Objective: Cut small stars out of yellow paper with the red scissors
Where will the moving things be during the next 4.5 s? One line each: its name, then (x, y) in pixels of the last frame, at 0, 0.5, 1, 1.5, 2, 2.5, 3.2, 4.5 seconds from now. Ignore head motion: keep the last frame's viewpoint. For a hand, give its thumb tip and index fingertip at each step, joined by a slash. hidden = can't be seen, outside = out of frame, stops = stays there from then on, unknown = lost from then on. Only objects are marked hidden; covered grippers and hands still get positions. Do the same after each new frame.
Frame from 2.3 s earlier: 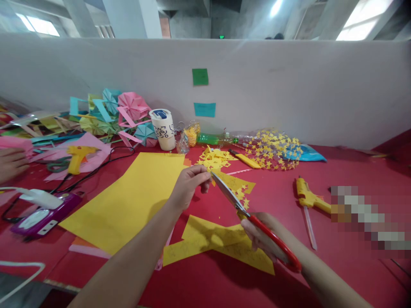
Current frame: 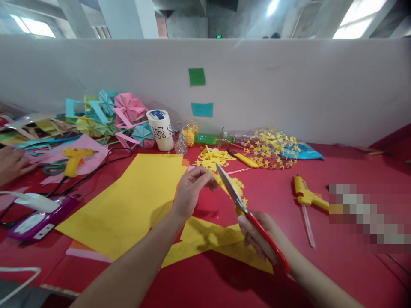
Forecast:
red-handled scissors: (251, 206) (260, 197) (261, 193) (263, 192) (252, 203) (256, 200) (256, 197) (263, 196)
small yellow paper strip: (222, 181) (227, 201) (232, 205) (223, 197) (224, 206) (241, 209) (245, 213) (240, 204)
yellow paper scrap with star-shaped holes: hidden (213, 212) (220, 212) (218, 209) (224, 217) (231, 217) (229, 212) (201, 174)
small yellow paper star: (214, 178) (226, 188) hidden hidden hidden hidden hidden hidden
left hand: (211, 174)/(212, 180) (228, 190)/(228, 194) (233, 200)/(236, 197) (219, 193)/(222, 190) (223, 199)/(229, 195) (228, 205)/(232, 196) (230, 196)/(223, 202) (247, 213)/(248, 212)

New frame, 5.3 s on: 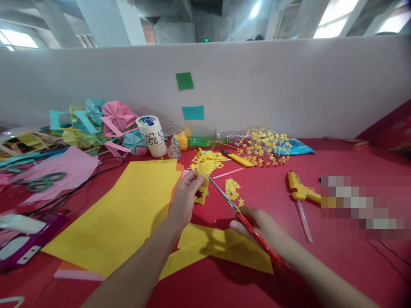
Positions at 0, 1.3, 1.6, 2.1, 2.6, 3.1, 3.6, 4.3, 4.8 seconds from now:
small yellow paper strip: (202, 182) (205, 187) (204, 188) (203, 188) (203, 189) (202, 190) (213, 188) stops
left hand: (206, 176)/(202, 181) (210, 180)/(207, 182) (210, 180)/(207, 184) (209, 181)/(207, 182) (209, 180)/(206, 182) (204, 178)/(202, 188) (208, 181)/(205, 195) (208, 182)/(207, 196) (205, 180)/(204, 193)
right hand: (228, 224)/(245, 231) (235, 217)/(242, 236) (231, 217)/(242, 235) (233, 216)/(244, 235) (228, 218)/(245, 234) (228, 220)/(243, 234) (233, 219)/(241, 238) (229, 218)/(239, 240) (226, 221)/(243, 237)

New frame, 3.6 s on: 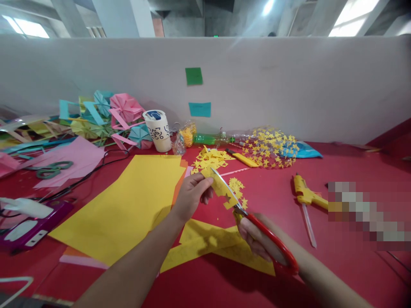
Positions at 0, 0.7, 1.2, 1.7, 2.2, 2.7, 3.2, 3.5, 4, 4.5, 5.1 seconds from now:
red-handled scissors: (245, 214) (243, 215) (245, 215) (248, 213) (252, 204) (247, 212) (243, 216) stops
small yellow paper strip: (218, 185) (220, 184) (219, 184) (205, 185) (215, 173) (204, 172) (195, 173) stops
left hand: (214, 178)/(210, 192) (213, 179)/(212, 192) (211, 177)/(209, 189) (208, 173)/(207, 181) (211, 174)/(212, 177) (212, 174)/(213, 190) (206, 173)/(206, 180) stops
right hand: (237, 217)/(244, 237) (233, 217)/(242, 239) (230, 219)/(246, 237) (234, 218)/(250, 233) (241, 203)/(248, 226) (236, 215)/(244, 236) (231, 224)/(244, 240) (229, 224)/(245, 239) (230, 223)/(245, 239) stops

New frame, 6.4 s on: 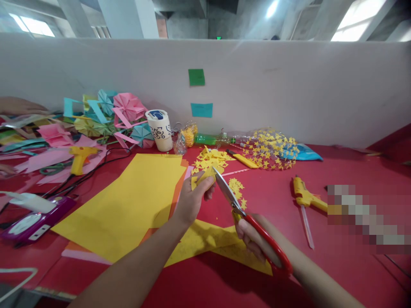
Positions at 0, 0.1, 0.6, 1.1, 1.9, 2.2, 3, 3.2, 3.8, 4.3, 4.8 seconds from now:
small yellow paper strip: (203, 175) (203, 175) (204, 176) (202, 176) (197, 167) (198, 167) (197, 163) (198, 162) (199, 161) (199, 162) (196, 170)
left hand: (213, 176)/(213, 189) (213, 176)/(213, 188) (214, 177)/(214, 188) (212, 177)/(213, 187) (203, 171)/(201, 178) (203, 173)/(204, 181) (207, 173)/(207, 180) (206, 174)/(206, 181) (206, 174)/(205, 181) (206, 174)/(205, 181) (207, 174)/(209, 186)

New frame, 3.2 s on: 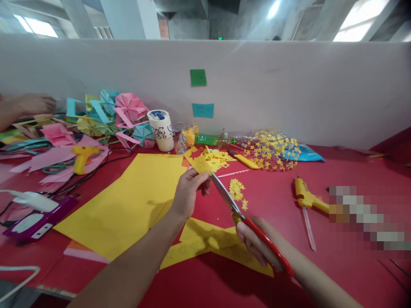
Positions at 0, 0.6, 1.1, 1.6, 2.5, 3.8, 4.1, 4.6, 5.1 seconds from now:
small yellow paper strip: (199, 163) (200, 162) (201, 162) (197, 170) (200, 176) (206, 159) (206, 159) (216, 158) (217, 159)
left hand: (208, 174)/(207, 181) (207, 175)/(207, 181) (207, 175)/(207, 181) (208, 175)/(210, 186) (211, 178)/(213, 193) (205, 171)/(205, 179) stops
right hand: (235, 221)/(246, 242) (229, 222)/(243, 238) (230, 222)/(247, 239) (234, 220)/(247, 240) (229, 228)/(242, 241) (232, 223)/(248, 240) (233, 220)/(249, 239) (231, 224)/(247, 239) (230, 224)/(247, 240)

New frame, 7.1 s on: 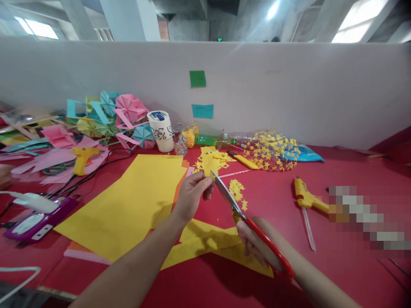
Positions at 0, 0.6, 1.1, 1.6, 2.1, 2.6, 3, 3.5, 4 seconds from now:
small yellow paper strip: (209, 162) (218, 163) (221, 172) (225, 179) (226, 179) (224, 182) (224, 182) (221, 169) (223, 171)
left hand: (211, 177)/(211, 189) (206, 173)/(206, 179) (207, 173)/(207, 179) (209, 176)/(207, 181) (209, 176)/(207, 182) (208, 177)/(206, 182) (207, 177)/(205, 183) (210, 177)/(208, 187) (212, 178)/(211, 187)
right hand: (230, 221)/(243, 240) (231, 221)/(247, 238) (230, 222)/(248, 238) (231, 225)/(249, 239) (233, 221)/(251, 240) (232, 223)/(252, 238) (232, 224)/(252, 239) (229, 229)/(245, 241) (231, 224)/(245, 241)

